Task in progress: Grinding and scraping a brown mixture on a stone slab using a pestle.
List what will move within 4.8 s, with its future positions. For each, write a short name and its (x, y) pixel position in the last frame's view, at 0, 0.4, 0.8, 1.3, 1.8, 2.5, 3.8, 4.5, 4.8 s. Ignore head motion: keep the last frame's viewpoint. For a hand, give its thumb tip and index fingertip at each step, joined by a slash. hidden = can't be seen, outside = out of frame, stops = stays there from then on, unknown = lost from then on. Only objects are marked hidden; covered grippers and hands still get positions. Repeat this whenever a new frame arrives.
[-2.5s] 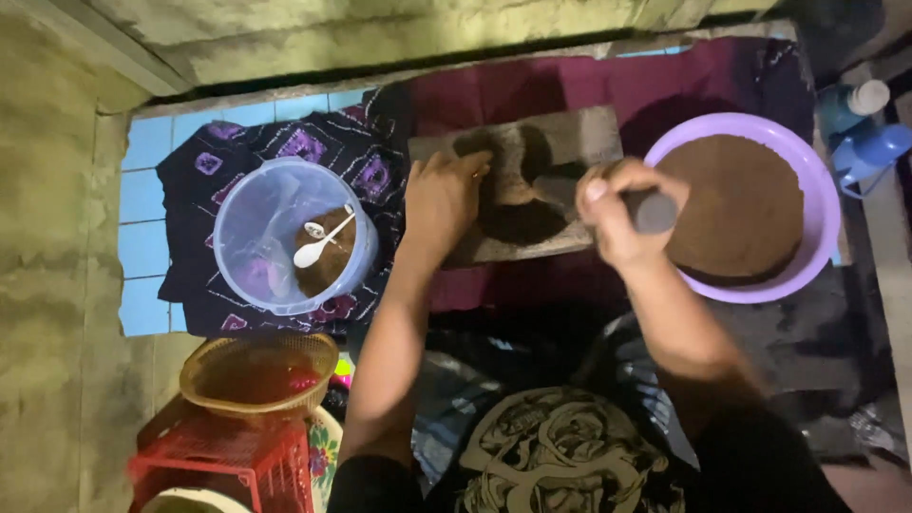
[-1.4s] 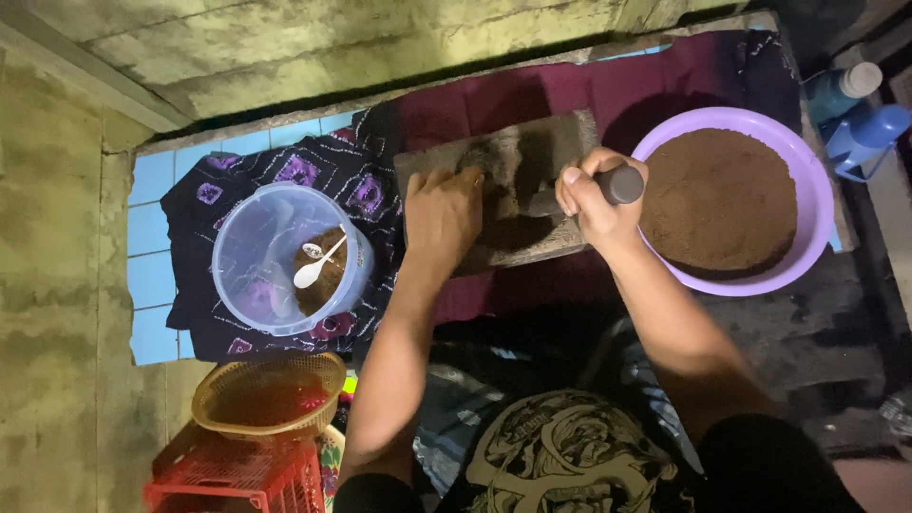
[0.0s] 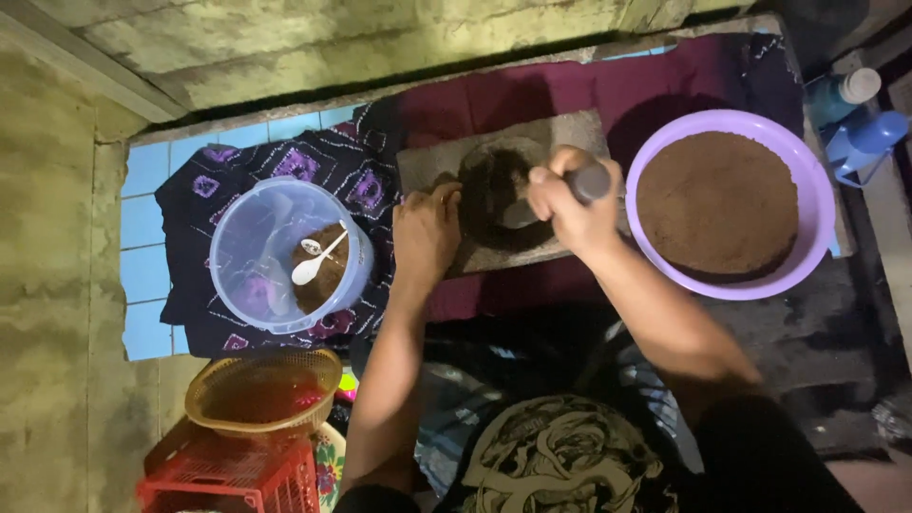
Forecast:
dark cylindrical pestle: (553, 200) (577, 196) (567, 182) (573, 207) (583, 202) (569, 212) (575, 177) (576, 193) (572, 192)
left hand: (454, 195)/(456, 191) (454, 196)/(458, 191) (455, 195)/(456, 193) (456, 194)/(459, 192) (453, 196)/(459, 191) (456, 193)/(461, 190) (481, 179)/(492, 183) (488, 181)/(494, 175) (474, 187)/(478, 197)
right hand: (533, 170)/(554, 207) (568, 163)/(589, 192) (547, 148)/(567, 185) (564, 179)/(590, 218) (570, 184)/(591, 224) (554, 192)/(574, 225) (555, 157)/(574, 184) (563, 172)/(581, 199) (564, 172)/(581, 198)

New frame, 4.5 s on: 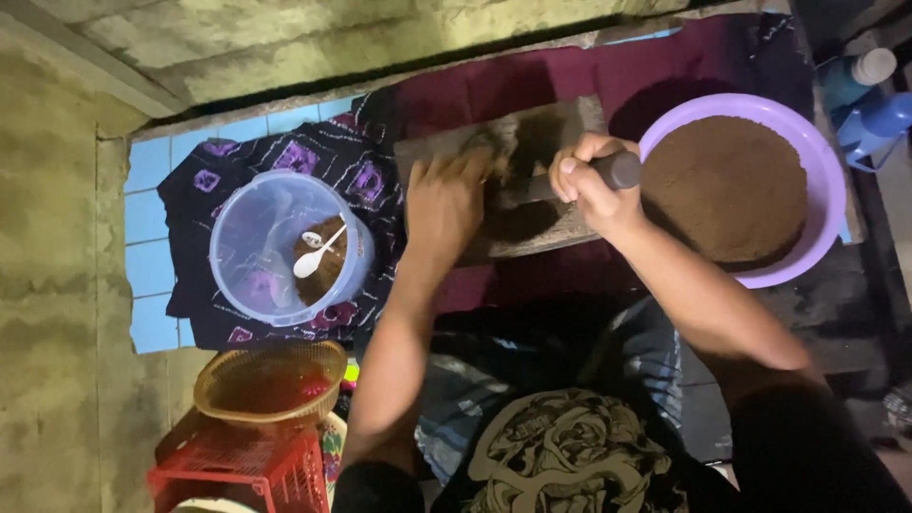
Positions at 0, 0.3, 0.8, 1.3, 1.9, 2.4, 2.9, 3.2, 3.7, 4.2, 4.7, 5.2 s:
dark cylindrical pestle: (573, 181) (570, 180) (573, 187) (552, 184) (581, 182) (546, 172) (550, 149) (525, 120) (498, 111) (494, 102) (507, 123) (437, 200)
left hand: (485, 170)/(491, 164) (471, 177)/(476, 186) (464, 182)/(466, 184) (463, 181)/(466, 183) (464, 184)/(465, 185) (464, 184)/(467, 184) (461, 162)/(451, 158) (450, 141)/(446, 116) (444, 139)/(449, 125) (502, 55)/(461, 46) (527, 97)/(488, 72) (417, 173)/(407, 171)
right hand: (560, 159)/(579, 186) (561, 159)/(579, 186) (561, 167)/(576, 177) (530, 155)/(550, 187) (585, 145)/(605, 171) (524, 147)/(541, 164) (531, 89)/(544, 113) (501, 83)/(511, 77) (491, 77)/(502, 70) (579, 147)/(581, 116) (575, 147)/(582, 117) (565, 126)/(570, 106)

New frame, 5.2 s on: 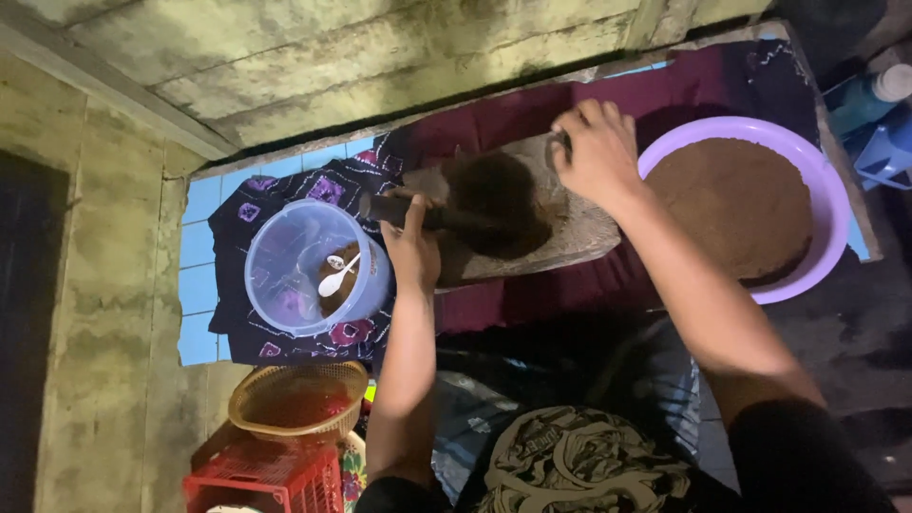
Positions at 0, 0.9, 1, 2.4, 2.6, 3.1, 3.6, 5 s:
dark cylindrical pestle: (439, 218) (443, 207) (445, 203) (412, 170) (411, 170) (411, 167) (415, 169) (415, 174)
small metal spoon: hidden (546, 189) (547, 191) (515, 220) (519, 220) (516, 217) (525, 205) (526, 214)
left hand: (420, 195)/(412, 193) (418, 166)/(422, 178) (403, 162)/(407, 176) (367, 137)/(340, 145) (367, 137)/(344, 142) (365, 138)/(346, 144) (372, 137)/(345, 145) (383, 138)/(357, 149)
right hand: (558, 150)/(561, 132) (552, 182)/(543, 183) (552, 194)/(552, 188) (526, 232)/(513, 228) (529, 230)/(518, 224) (538, 229)/(517, 229) (528, 221)/(527, 223) (530, 230)/(522, 231)

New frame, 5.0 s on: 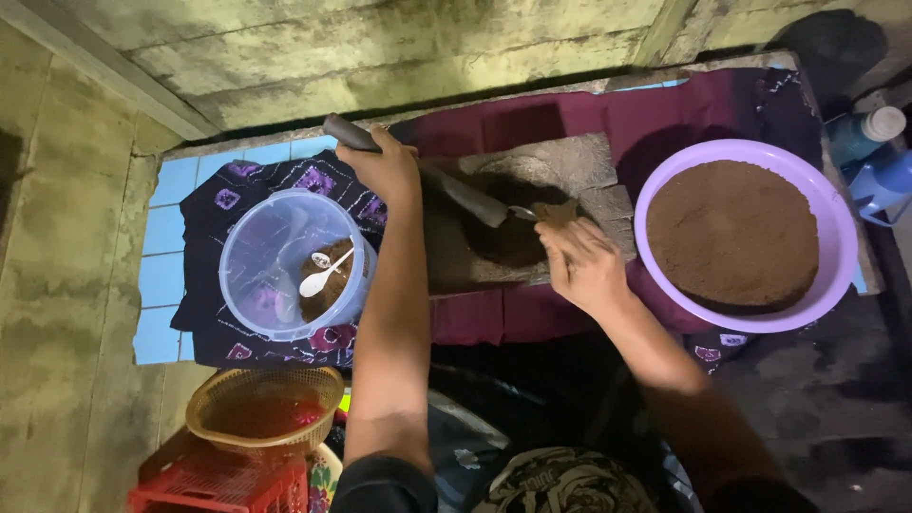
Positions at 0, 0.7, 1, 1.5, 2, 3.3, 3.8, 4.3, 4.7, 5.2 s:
small metal spoon: (540, 219) (544, 217) (542, 217) (543, 216) (540, 217) (537, 231) (533, 191) (539, 187) (525, 199) (539, 211)
left hand: (385, 127)/(354, 137) (370, 121)/(352, 133) (375, 119)/(352, 132) (382, 113)/(350, 118) (377, 132)/(336, 114) (388, 123)/(340, 124) (389, 113)/(338, 108) (388, 118)/(343, 116) stops
right hand: (544, 236)/(534, 237) (561, 229)/(544, 227) (563, 226)/(543, 223) (564, 225)/(553, 220) (560, 229)/(546, 222) (558, 247)/(544, 244) (549, 189)/(533, 196) (556, 186)/(546, 192) (531, 191)/(515, 195) (543, 200)/(559, 236)

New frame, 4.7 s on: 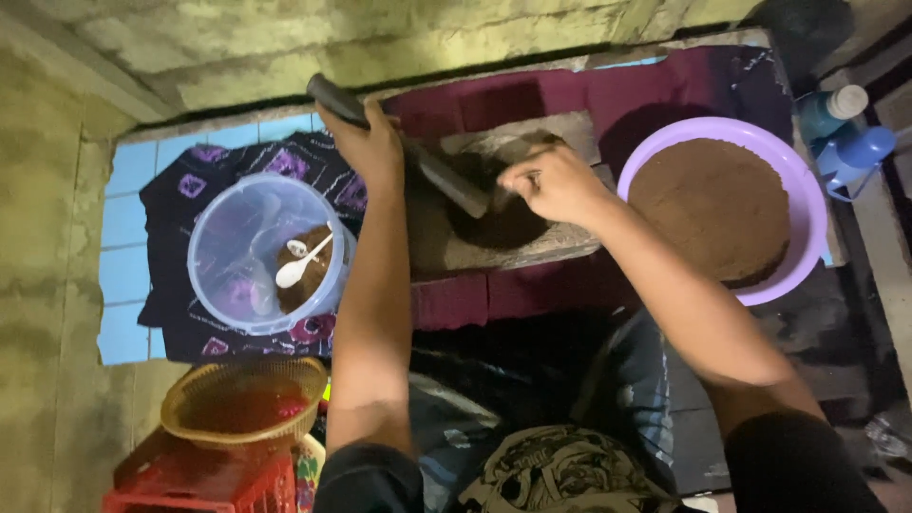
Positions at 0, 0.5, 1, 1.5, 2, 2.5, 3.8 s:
small metal spoon: (510, 185) (525, 198) (521, 183) (517, 166) (515, 196) hidden (547, 186)
left hand: (366, 102)/(316, 99) (366, 103)/(315, 102) (365, 101)/(314, 102) (364, 105)/(314, 103) (368, 106)/(319, 98) (352, 111)/(302, 111) (356, 100)/(344, 103)
right hand: (517, 177)/(500, 182) (529, 187)/(546, 223) (538, 164)/(551, 189) (532, 168)/(524, 172) (514, 197)/(500, 196) (525, 241)/(488, 241) (552, 195)/(543, 192)

